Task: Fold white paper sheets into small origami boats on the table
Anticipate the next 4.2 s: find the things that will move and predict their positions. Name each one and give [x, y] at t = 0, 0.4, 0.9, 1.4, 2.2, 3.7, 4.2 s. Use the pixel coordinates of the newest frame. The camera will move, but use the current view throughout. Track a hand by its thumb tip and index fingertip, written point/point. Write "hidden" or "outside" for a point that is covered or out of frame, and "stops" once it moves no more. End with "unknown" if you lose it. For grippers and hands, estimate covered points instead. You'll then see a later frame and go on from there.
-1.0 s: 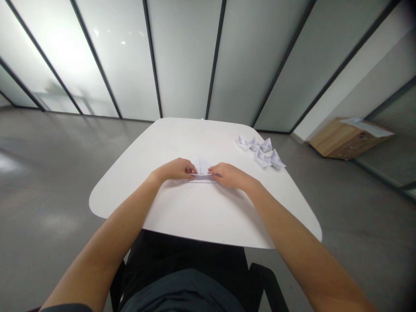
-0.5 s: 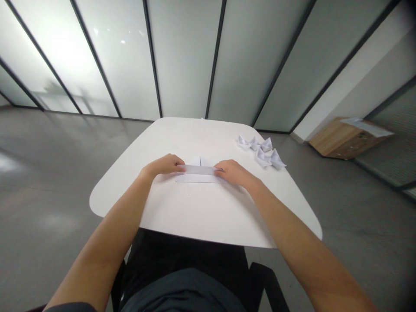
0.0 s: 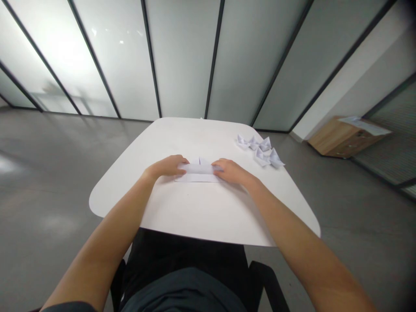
white paper sheet: [200, 171] [200, 170] [200, 170] [199, 170] [201, 170] [202, 167] [204, 163]
left hand: [186, 171]/[189, 165] [195, 168]/[190, 165] [187, 167]/[191, 165] [180, 167]/[187, 171] [201, 168]/[194, 165] [189, 170]/[190, 162] [185, 160]/[192, 159]
right hand: [215, 172]/[211, 167] [207, 168]/[210, 167] [210, 169]/[208, 165] [217, 169]/[209, 167] [204, 168]/[208, 168] [215, 172]/[214, 167] [220, 162]/[218, 164]

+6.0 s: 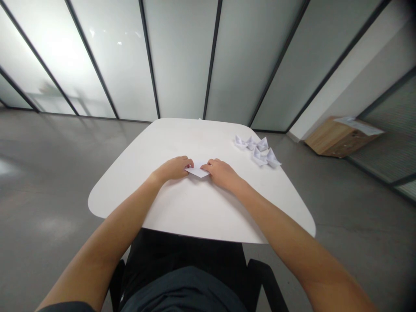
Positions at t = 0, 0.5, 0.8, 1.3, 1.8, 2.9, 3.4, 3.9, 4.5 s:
white paper sheet: [198, 172] [199, 171] [201, 167] [200, 160] [201, 162] [201, 163] [203, 162] [203, 163] [202, 165]
left hand: [185, 171]/[192, 168] [187, 172]/[190, 170] [186, 168]/[185, 168] [183, 165]/[183, 162] [185, 165]/[192, 165] [190, 165]/[190, 163] [197, 168]/[198, 161] [198, 164]/[198, 161] [191, 160]/[196, 154]
right hand: [211, 171]/[202, 169] [214, 172]/[207, 170] [221, 171]/[216, 170] [217, 167]/[216, 167] [219, 166]/[213, 160] [214, 165]/[211, 165] [213, 164]/[212, 166] [208, 163]/[211, 160] [209, 166]/[205, 157]

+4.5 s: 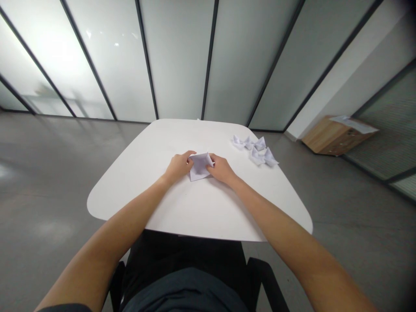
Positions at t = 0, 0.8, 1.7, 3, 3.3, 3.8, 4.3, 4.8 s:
left hand: [190, 160]/[195, 154] [187, 166]/[192, 166] [192, 172]/[193, 173] [197, 178]/[199, 174] [199, 176]/[198, 171] [196, 175]/[199, 169] [193, 178]/[196, 176] [193, 177]/[194, 176]
right hand: [208, 166]/[204, 157] [204, 175]/[200, 167] [205, 173]/[194, 173] [207, 175]/[203, 176] [202, 175]/[199, 172] [200, 173]/[198, 164] [199, 175]/[199, 175] [202, 179]/[198, 176]

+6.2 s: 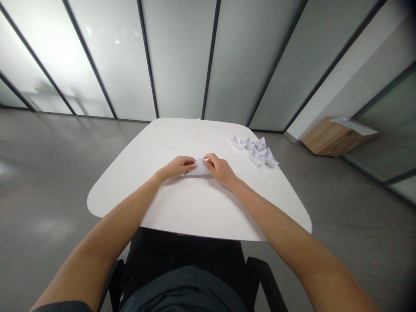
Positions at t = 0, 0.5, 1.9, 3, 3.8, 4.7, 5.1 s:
white paper sheet: [200, 168] [202, 173] [200, 177] [200, 178] [198, 175] stops
left hand: [197, 167]/[194, 171] [199, 162]/[202, 163] [193, 170]/[199, 167] [195, 169]/[194, 169] [194, 166]/[195, 166] [190, 169]/[193, 166] [189, 172]/[192, 168]
right hand: [205, 162]/[203, 159] [208, 158]/[206, 159] [204, 164]/[201, 164] [204, 170]/[198, 171] [205, 170]/[197, 169] [213, 171]/[205, 171] [209, 172]/[206, 172]

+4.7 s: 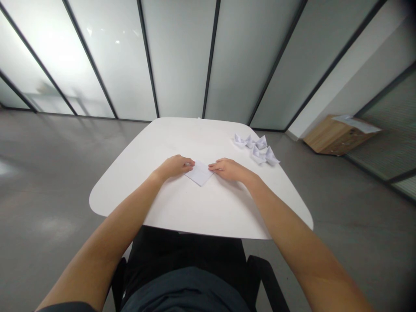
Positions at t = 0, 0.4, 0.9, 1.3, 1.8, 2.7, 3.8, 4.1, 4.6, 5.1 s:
left hand: [191, 168]/[194, 165] [190, 171]/[193, 167] [188, 168]/[190, 161] [188, 168]/[191, 161] [181, 167]/[188, 165] [180, 169]/[186, 171] [188, 176]/[196, 174] [190, 176]/[194, 175] [189, 175]/[192, 178] [191, 171]/[195, 173]
right hand: [214, 170]/[206, 170] [210, 171]/[207, 171] [208, 168]/[205, 165] [209, 168]/[207, 165] [210, 168]/[207, 168] [211, 169]/[207, 172] [206, 176]/[197, 173] [202, 179]/[200, 179] [201, 181]/[200, 181] [199, 179]/[198, 171]

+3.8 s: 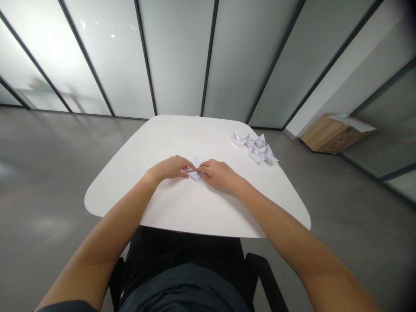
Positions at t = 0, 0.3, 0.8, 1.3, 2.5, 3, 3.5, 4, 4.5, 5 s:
white paper sheet: [196, 169] [195, 168] [195, 168] [196, 166] [199, 165] [199, 165] stops
left hand: [187, 175]/[194, 172] [188, 175]/[193, 174] [187, 174]/[190, 177] [189, 170]/[193, 172] [194, 172]/[193, 167] [194, 176]/[194, 167] [195, 167]/[194, 167] [193, 171]/[194, 164] [191, 161]/[188, 165] [192, 157]/[192, 157]
right hand: [204, 175]/[196, 172] [201, 178]/[198, 177] [200, 180]/[199, 179] [197, 178]/[197, 170] [205, 175]/[204, 172] [212, 169]/[208, 167] [205, 172]/[203, 164] [204, 164]/[205, 166] [205, 163]/[205, 164] [206, 159]/[206, 160]

